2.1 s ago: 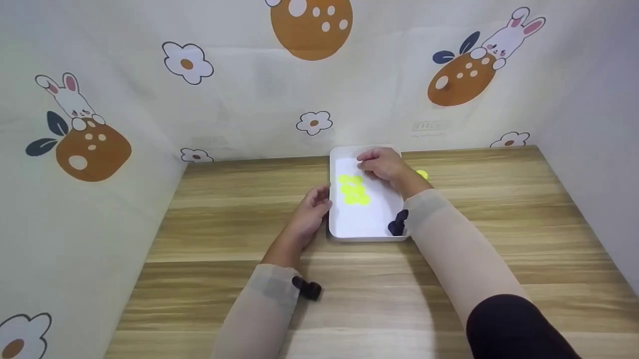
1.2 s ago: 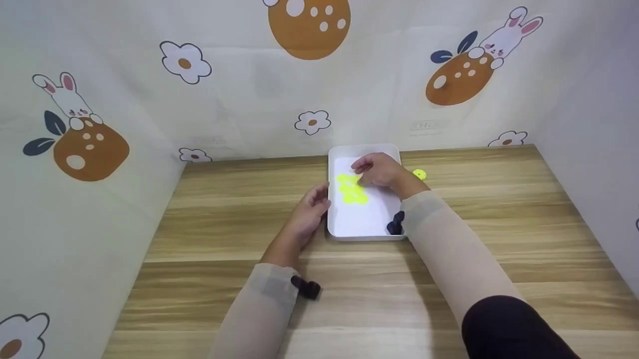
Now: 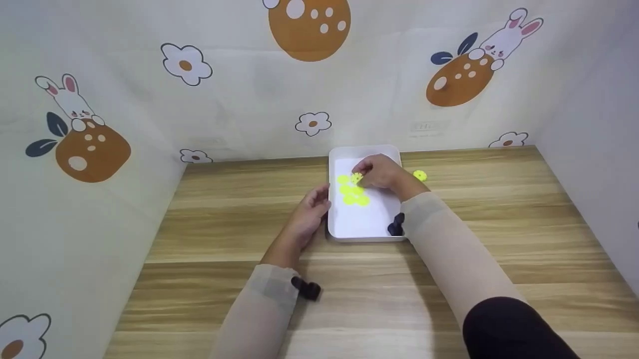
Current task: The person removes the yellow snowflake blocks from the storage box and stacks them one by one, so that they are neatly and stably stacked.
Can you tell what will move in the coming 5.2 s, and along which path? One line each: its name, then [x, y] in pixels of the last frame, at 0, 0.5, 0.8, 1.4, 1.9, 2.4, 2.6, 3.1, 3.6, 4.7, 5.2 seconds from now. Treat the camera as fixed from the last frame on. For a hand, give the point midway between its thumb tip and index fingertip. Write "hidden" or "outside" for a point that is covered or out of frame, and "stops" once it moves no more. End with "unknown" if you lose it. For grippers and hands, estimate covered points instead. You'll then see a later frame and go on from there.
yellow snowflake block: [356, 177] [357, 173] [358, 161] [369, 149] [397, 149] [414, 160] [417, 165] [421, 173] stops
right hand: [353, 183] [355, 172] [355, 161] [367, 148] [396, 147] [415, 160] [417, 166] [422, 172] [423, 172] [377, 153] [356, 156]

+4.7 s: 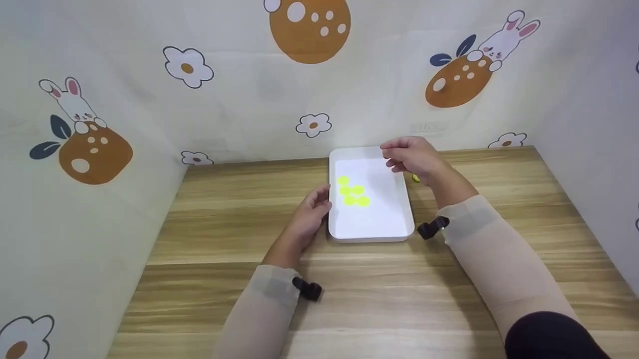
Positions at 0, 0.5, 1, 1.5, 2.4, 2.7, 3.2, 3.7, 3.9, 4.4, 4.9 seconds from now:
yellow snowflake block: [358, 190] [358, 190] [358, 190] [358, 190] [358, 189] [358, 186] [359, 182] [358, 178] [358, 169] [382, 156] [404, 159]
right hand: [377, 154] [356, 157] [351, 166] [354, 181] [357, 192] [358, 191] [356, 180] [356, 176] [357, 167] [380, 155] [402, 158]

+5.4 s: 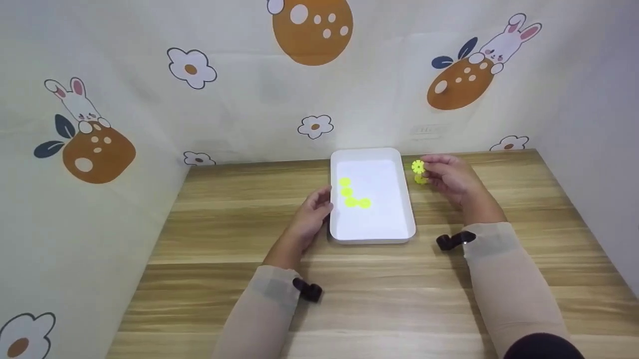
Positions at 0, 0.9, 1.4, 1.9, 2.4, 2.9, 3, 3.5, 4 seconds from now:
right hand: [417, 165] [425, 177] [427, 175] [423, 169] [398, 165] [364, 163] [360, 164] [353, 179] [357, 195]

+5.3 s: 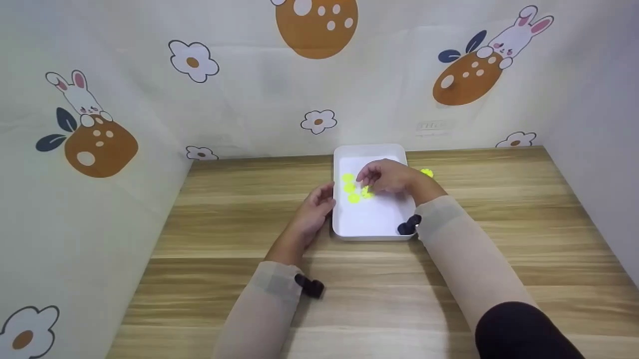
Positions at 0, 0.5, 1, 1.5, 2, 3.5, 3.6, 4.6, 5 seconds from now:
yellow snowflake block: [367, 191] [364, 182] [371, 164] [394, 159] [422, 166] [426, 173] stops
right hand: [362, 190] [359, 178] [367, 159] [391, 153] [420, 159] [405, 153] [400, 152] [348, 160] [345, 165]

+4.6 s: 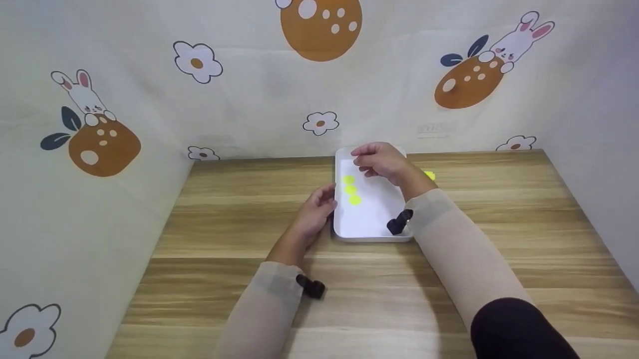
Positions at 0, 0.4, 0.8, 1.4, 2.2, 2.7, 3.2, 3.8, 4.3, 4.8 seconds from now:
yellow snowflake block: [348, 179] [348, 179] [348, 179] [348, 180] [351, 179] [351, 176] [351, 172] [350, 161] [361, 148] [395, 147]
right hand: [349, 162] [346, 167] [345, 174] [347, 181] [348, 184] [348, 179] [350, 170] [349, 161] [361, 147] [394, 144]

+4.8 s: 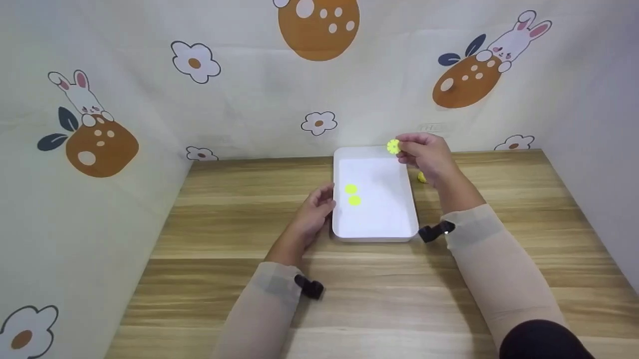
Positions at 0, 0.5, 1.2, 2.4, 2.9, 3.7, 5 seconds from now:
yellow snowflake block: [393, 147] [416, 154] [429, 171] [425, 175] stops
right hand: [393, 144] [416, 150] [429, 167] [431, 169] [412, 157] [370, 151] [347, 177]

